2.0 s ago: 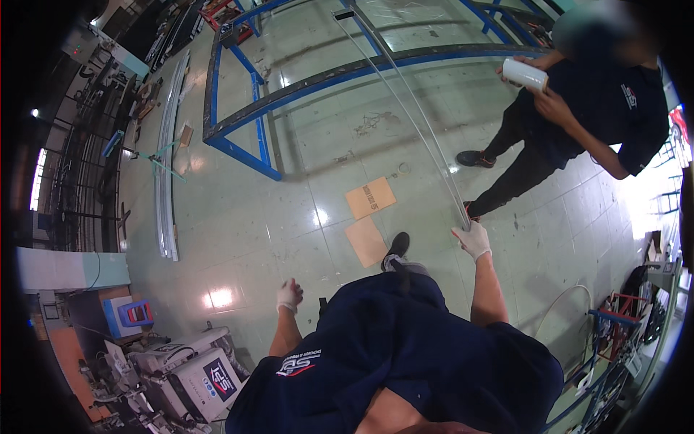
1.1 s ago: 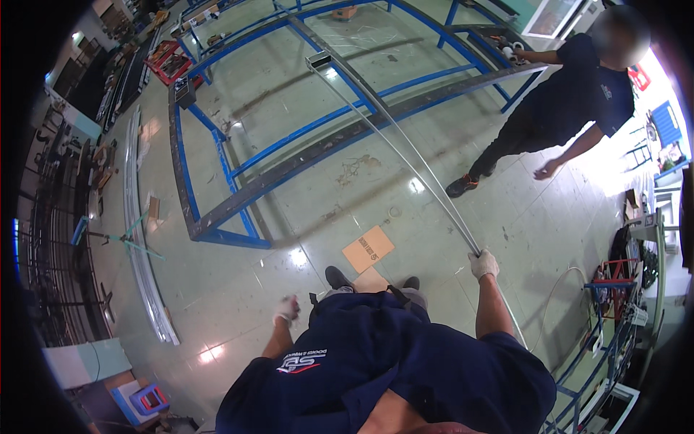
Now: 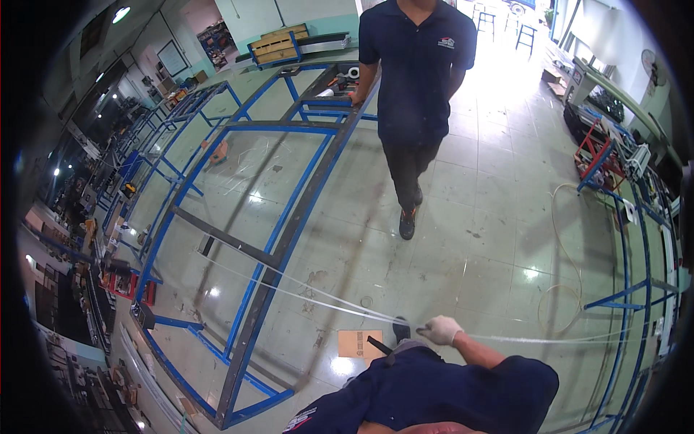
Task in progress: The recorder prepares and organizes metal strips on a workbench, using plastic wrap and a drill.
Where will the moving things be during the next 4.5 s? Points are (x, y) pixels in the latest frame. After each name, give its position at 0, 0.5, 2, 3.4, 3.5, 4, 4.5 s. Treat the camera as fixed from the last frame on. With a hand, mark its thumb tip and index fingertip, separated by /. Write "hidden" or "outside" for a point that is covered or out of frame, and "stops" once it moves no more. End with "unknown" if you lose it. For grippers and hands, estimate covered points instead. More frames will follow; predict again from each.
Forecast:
long thin metal strips: (412, 324) (424, 321) (426, 273) (481, 269) (496, 269) (496, 249) (479, 262)
left hand: (317, 376)/(316, 379) (323, 325)/(325, 324) (370, 253)/(362, 239) (398, 245)/(393, 240) (400, 242)/(395, 237) (389, 228)/(383, 225) (381, 239)/(378, 230)
right hand: (419, 333)/(428, 333) (422, 326)/(434, 328) (437, 284)/(444, 286) (423, 327)/(424, 332) (426, 323)/(427, 328) (520, 308)/(536, 322) (436, 332)/(437, 338)

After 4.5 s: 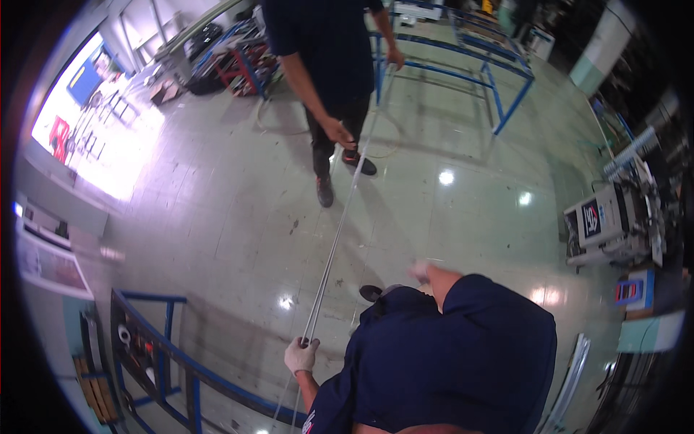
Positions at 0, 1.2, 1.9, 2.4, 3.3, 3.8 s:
long thin metal strips: (338, 233) (322, 367) hidden hidden hidden hidden
printed cardboard sheet: (411, 332) (411, 332) (411, 332) (412, 328) (430, 294) (427, 288)
plain cardboard sheet: hidden (426, 297) (426, 297) (424, 294) (412, 278) (413, 269)
left hand: (317, 341)/(307, 343) (306, 372)/(275, 366) (375, 355)/(359, 350) (416, 328)/(395, 338) (420, 297)/(412, 301) (373, 319)/(367, 323)
right hand: (406, 270)/(410, 267) (480, 361)/(481, 363) (456, 305)/(461, 303) (426, 304)/(444, 286) (436, 285)/(437, 285) (431, 281)/(432, 278)

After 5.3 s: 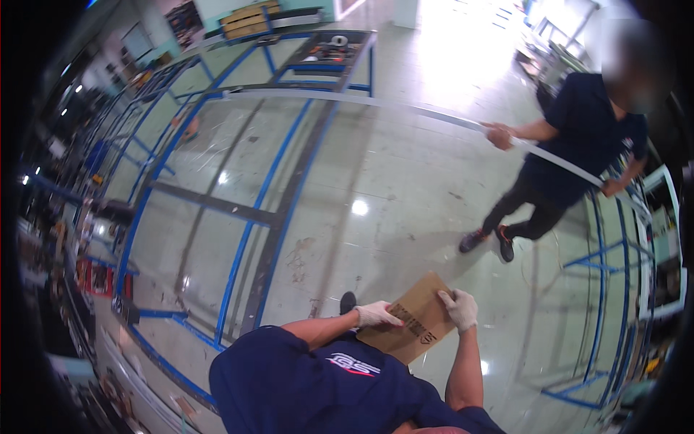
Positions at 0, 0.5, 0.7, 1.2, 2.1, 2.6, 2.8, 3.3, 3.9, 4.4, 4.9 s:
printed cardboard sheet: (412, 319) (459, 320) (500, 313) (451, 367) (471, 364) (493, 318) (489, 252) (464, 201) (507, 181) (478, 195) (458, 145)
clear tape roll: hidden (408, 293) (368, 278) (362, 287) (353, 301) (380, 242) (394, 209) (410, 182) (419, 198) (419, 199) hidden
left hand: (403, 324)/(405, 320) (412, 303)/(413, 299) (375, 282)/(373, 283) (316, 340)/(311, 344) (363, 303)/(354, 301) (385, 247)/(383, 257) (402, 207)/(402, 212) (422, 180)/(420, 182) (428, 193)/(426, 197) (425, 191)/(424, 198) (406, 153)/(406, 154)
right hand: (438, 296)/(449, 301) (496, 320)/(494, 318) (541, 329)/(536, 334) (464, 370)/(466, 373) (482, 369)/(481, 374) (500, 319)/(499, 325) (506, 258)/(505, 259) (501, 198)/(492, 194) (529, 182)/(517, 177) (501, 186)/(497, 186) (474, 138)/(473, 144)

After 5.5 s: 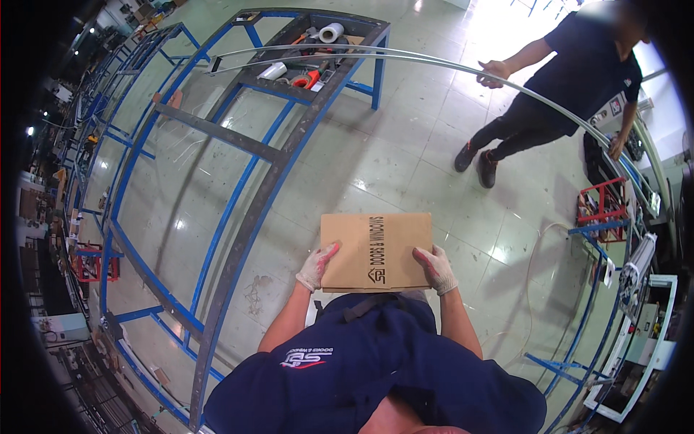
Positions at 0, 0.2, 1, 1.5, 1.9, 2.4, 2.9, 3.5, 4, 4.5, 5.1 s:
printed cardboard sheet: (376, 251) (372, 226) (404, 132) (401, 101) (438, 80) (438, 62) (421, 48) (421, 42) (420, 41) (423, 36) (426, 51)
clear tape roll: hidden hidden hidden hidden hidden hidden (317, 40) (265, 55) hidden hidden (341, 41)
wide plastic wrap roll: (331, 33) (331, 33) (331, 33) (331, 33) (331, 33) (331, 33) (330, 33) (284, 52) (271, 80) (281, 84) (281, 84)
left hand: (328, 242)/(339, 243) (328, 220)/(332, 221) (372, 109)/(374, 117) (362, 73)/(363, 77) (346, 63)/(346, 61) (339, 37)/(327, 45) (337, 33)/(329, 38) (286, 47)/(275, 58) (264, 70)/(262, 81) (262, 57)/(252, 60) (356, 45)/(352, 47)
right hand: (417, 247)/(413, 243) (420, 219)/(412, 218) (446, 136)/(443, 139) (437, 108)/(434, 112) (465, 87)/(462, 89) (460, 65)/(457, 72) (445, 45)/(442, 53) (444, 34)/(442, 43) (444, 33)/(443, 40) (444, 29)/(444, 36) (446, 45)/(447, 53)

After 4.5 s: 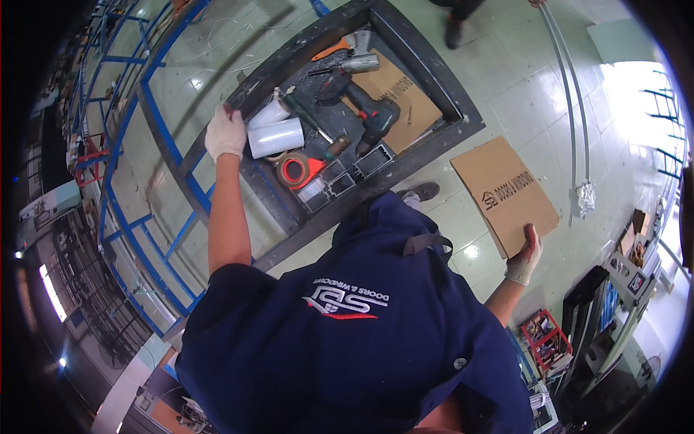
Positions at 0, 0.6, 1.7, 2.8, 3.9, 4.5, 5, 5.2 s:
printed cardboard sheet: (505, 195) (486, 218) (490, 223) (404, 102) (401, 105) (394, 111) stops
clear tape roll: hidden (401, 83) hidden (316, 86) hidden hidden hidden hidden
cordless drill: (375, 117) (375, 117) (375, 117) (355, 123) (367, 86) (349, 65) (386, 86) (390, 89)
left hand: (244, 111)/(231, 106) (419, 109)/(412, 103) (381, 101)/(379, 94) (325, 114)/(332, 99) (350, 82)/(362, 62) (341, 96)/(338, 81) (367, 105)/(356, 99) (363, 86)/(363, 72)
right hand: (533, 225)/(527, 218) (508, 244)/(504, 241) (509, 246)/(509, 242) (423, 117)/(422, 120) (405, 146)/(418, 138) (442, 173)/(447, 167) (440, 241)/(443, 240) (443, 244)/(441, 245)

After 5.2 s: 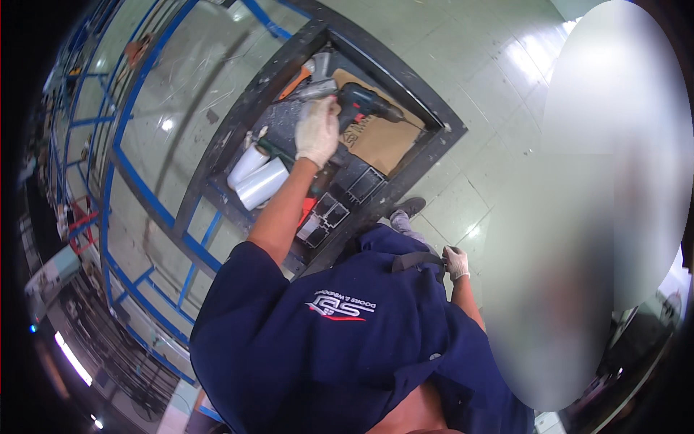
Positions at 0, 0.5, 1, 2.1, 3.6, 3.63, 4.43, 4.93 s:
short silver cylinder: (319, 89) (319, 89) (324, 88) (294, 194) (314, 86) (314, 86) hidden hidden
left hand: (336, 116)/(333, 101) (358, 108)/(355, 99) (325, 102)/(318, 70) (308, 159)/(314, 154) (250, 182)/(259, 174) (256, 181)/(265, 173) (393, 184)/(364, 184) (387, 181)/(362, 181)
right hand: (445, 247)/(443, 247) (455, 220)/(453, 217) (443, 242)/(443, 242) (326, 221)/(304, 195) (314, 95)/(313, 96) (314, 103)/(313, 103) (467, 154)/(460, 149) (495, 111)/(490, 110)

